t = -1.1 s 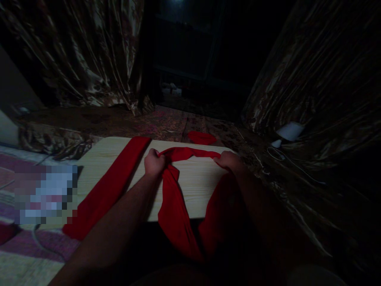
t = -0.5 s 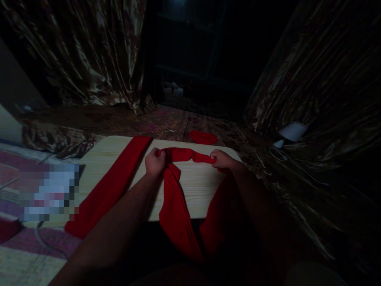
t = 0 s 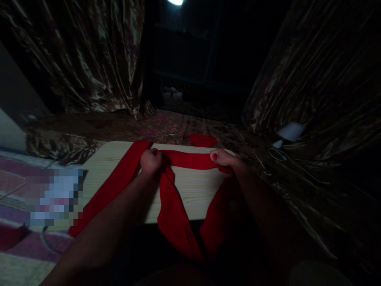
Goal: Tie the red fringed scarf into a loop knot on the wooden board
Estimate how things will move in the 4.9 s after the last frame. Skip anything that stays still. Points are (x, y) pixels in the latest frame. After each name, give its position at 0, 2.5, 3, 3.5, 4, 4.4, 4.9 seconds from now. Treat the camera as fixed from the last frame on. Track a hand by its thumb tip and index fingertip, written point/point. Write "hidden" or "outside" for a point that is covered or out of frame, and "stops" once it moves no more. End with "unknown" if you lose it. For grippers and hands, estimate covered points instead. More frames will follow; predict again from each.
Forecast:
red fringed scarf: (188, 160) (184, 149) (185, 148) (190, 149) stops
left hand: (161, 153)/(161, 156) (167, 138)/(163, 140) (167, 145)/(166, 143) (166, 143)/(166, 141) (162, 149)/(160, 141) (161, 147)/(161, 139) (164, 147)/(162, 141)
right hand: (215, 162)/(213, 162) (202, 151)/(200, 150) (158, 164)/(161, 164) unknown

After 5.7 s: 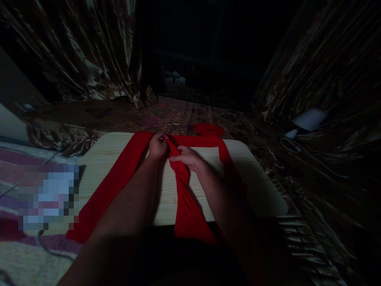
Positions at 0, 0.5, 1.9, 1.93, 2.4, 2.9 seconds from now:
red fringed scarf: (195, 141) (196, 141) (199, 142) (200, 142) (208, 142) (201, 142)
right hand: (170, 159)/(171, 151) (174, 158)/(172, 158) (242, 199)/(228, 183) (247, 200)/(232, 182) (300, 265)/(274, 248) (228, 171)/(223, 162)

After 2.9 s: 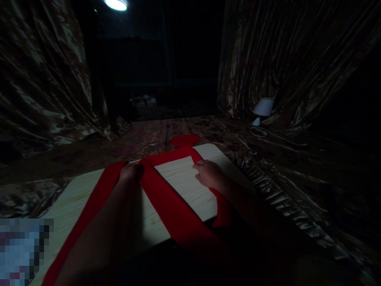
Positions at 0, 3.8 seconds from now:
red fringed scarf: (170, 156) (172, 188)
left hand: (141, 166)/(140, 163) (139, 225)/(149, 199)
right hand: (198, 175)/(193, 168) (189, 153)/(185, 151)

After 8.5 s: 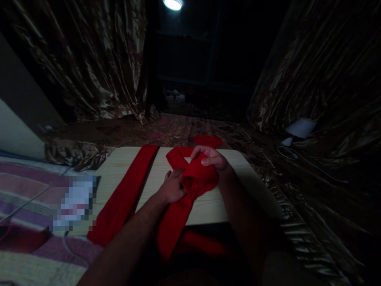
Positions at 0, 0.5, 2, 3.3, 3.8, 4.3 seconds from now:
red fringed scarf: (192, 176) (196, 182) (190, 176) (204, 183) (210, 180) (209, 183)
right hand: (203, 165)/(193, 159) (252, 215)/(243, 210) (191, 158)/(190, 157) outside/(157, 254) (234, 184)/(222, 175) (233, 195)/(230, 179)

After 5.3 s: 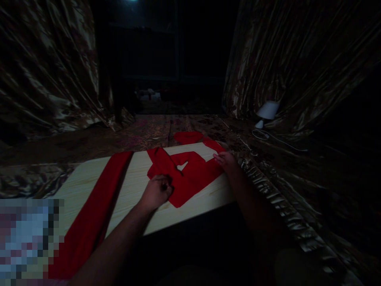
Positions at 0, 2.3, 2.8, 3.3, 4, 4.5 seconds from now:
red fringed scarf: (186, 183) (170, 198) (169, 198) (174, 198) (187, 190) (188, 190)
left hand: (169, 186)/(168, 191) (153, 163)/(146, 160) (143, 163)/(139, 156) (171, 187)/(175, 182) (186, 208)/(185, 189) (183, 213)/(182, 192)
right hand: (220, 155)/(221, 153) (175, 176)/(174, 170) (177, 176)/(173, 169) (177, 177)/(173, 169) (199, 152)/(196, 151) (205, 149)/(203, 146)

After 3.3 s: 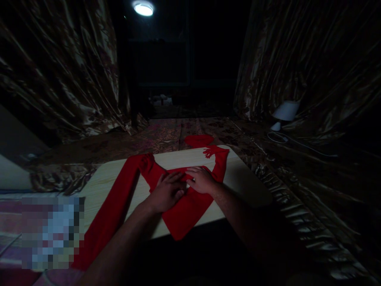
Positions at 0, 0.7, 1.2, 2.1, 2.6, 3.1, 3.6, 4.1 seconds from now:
red fringed scarf: (185, 202) (197, 195) (198, 195) (196, 197) (187, 201) (182, 208) (182, 204) (190, 174)
left hand: (182, 191)/(186, 186) (196, 214)/(195, 193) (193, 218)/(192, 197) (192, 223)/(189, 193) (174, 227)/(184, 218) (161, 184)/(165, 176) (169, 179)/(172, 174) (172, 153)/(172, 151)
right hand: (187, 181)/(184, 173) (209, 156)/(207, 155) (216, 153)/(214, 150) (219, 152)/(220, 144) (192, 179)/(191, 177) (185, 198)/(196, 194) (186, 168)/(190, 162) (202, 164)/(210, 167)

